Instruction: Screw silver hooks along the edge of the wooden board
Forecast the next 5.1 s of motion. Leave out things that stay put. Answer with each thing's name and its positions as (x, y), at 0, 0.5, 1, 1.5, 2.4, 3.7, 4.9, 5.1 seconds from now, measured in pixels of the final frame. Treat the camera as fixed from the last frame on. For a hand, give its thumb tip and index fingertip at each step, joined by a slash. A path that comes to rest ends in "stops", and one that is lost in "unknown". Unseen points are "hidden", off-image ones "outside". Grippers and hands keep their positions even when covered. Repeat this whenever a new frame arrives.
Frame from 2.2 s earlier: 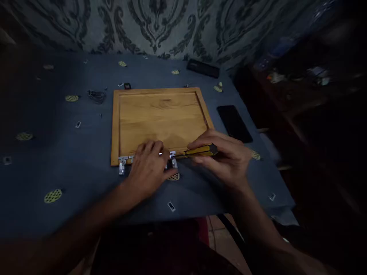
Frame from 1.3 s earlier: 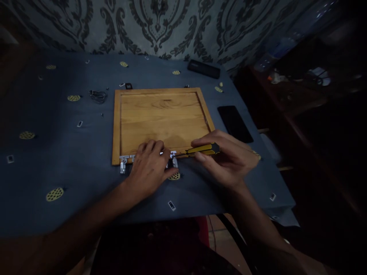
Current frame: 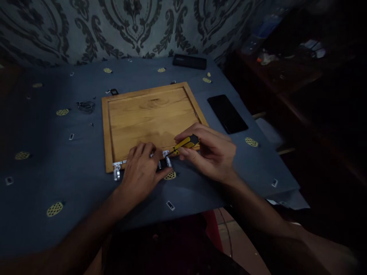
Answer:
yellow and black screwdriver: (184, 145) (183, 146) (173, 152) (169, 152) hidden (171, 151) (181, 147) (182, 146)
right hand: (175, 147)/(172, 143) (175, 150)/(172, 146) (182, 127)/(179, 156) (182, 128)/(184, 163) (225, 103)/(207, 155) (165, 145)/(186, 166) unknown

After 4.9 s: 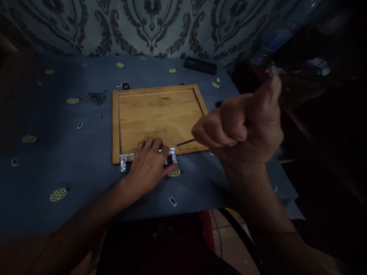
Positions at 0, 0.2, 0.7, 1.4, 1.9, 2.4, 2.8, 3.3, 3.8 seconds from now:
yellow and black screwdriver: (205, 138) (202, 140) (209, 140) (204, 144) (199, 146) (193, 147) (192, 149) (189, 142) (189, 150)

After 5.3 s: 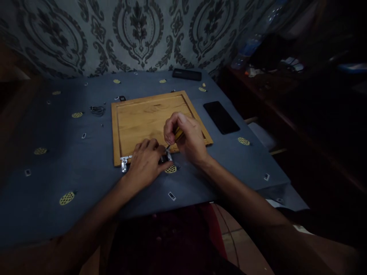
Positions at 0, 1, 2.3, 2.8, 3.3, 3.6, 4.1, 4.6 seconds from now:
yellow and black screwdriver: (177, 136) (175, 138) (186, 130) (196, 121) (183, 124) (169, 120) (159, 125) (168, 133)
left hand: (170, 162)/(164, 152) (169, 161)/(163, 153) (173, 153)/(169, 142) (191, 124)/(184, 107) (194, 121)/(193, 119) (174, 108)/(172, 104) (159, 117)/(159, 112) (172, 128)/(171, 125)
right hand: (177, 111)/(169, 132) (194, 104)/(178, 134) (214, 109)/(175, 112) (250, 106)/(191, 66) unknown

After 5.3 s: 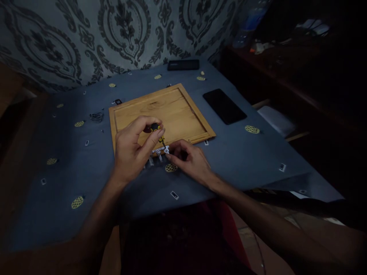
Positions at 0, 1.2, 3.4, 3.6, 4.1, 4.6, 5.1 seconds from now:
yellow and black screwdriver: (159, 134) (167, 136) (130, 132) stops
left hand: (163, 130)/(164, 127) (180, 104)/(176, 123) (104, 122)/(101, 120) (93, 125)/(86, 122) (98, 126)/(92, 121) (94, 122)/(89, 118) (94, 122)/(89, 118)
right hand: (166, 155)/(168, 151) (170, 151)/(162, 149) (190, 132)/(186, 127) (174, 105)/(175, 108) (180, 122)/(176, 120) (178, 123)/(174, 122) (178, 124)/(174, 123)

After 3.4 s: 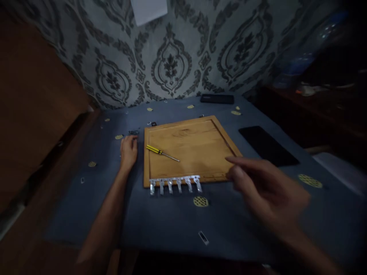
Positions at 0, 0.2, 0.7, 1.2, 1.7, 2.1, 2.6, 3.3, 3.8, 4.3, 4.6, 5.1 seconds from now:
left hand: (138, 139)/(136, 136) (128, 139)/(124, 135) (131, 140)/(127, 135) (129, 136)/(126, 132) (129, 136)/(126, 132) (130, 136)/(126, 132) (129, 136)/(126, 132) (135, 136)/(129, 131) (134, 136)/(129, 132) (132, 133)/(126, 130) (131, 132)/(126, 129) (130, 139)/(127, 134)
right hand: (230, 169)/(224, 161) (214, 140)/(212, 141) (216, 155)/(210, 151) (213, 155)/(208, 152) (212, 156)/(207, 153) (211, 157)/(206, 154) (209, 157)/(205, 154) stops

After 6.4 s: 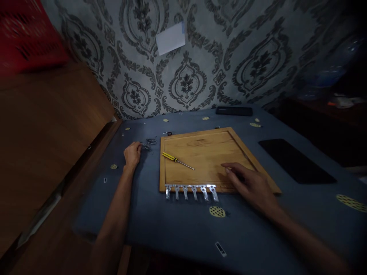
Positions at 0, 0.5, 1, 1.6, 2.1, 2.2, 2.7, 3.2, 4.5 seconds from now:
silver metal hook: hidden hidden hidden (147, 149) (146, 150) (146, 149) hidden hidden (222, 220)
left hand: (144, 148)/(141, 144) (148, 144)/(145, 139) (149, 144)/(147, 140) (145, 144)/(143, 140) (145, 149)/(143, 145) (145, 149)/(143, 146) unknown
right hand: (227, 170)/(220, 167) (227, 169)/(221, 166) (228, 169)/(221, 167) (227, 170)/(221, 167) (228, 169)/(222, 166) (227, 169)/(221, 167) (228, 170)/(222, 167) (227, 170)/(221, 167) (226, 232)/(228, 243)

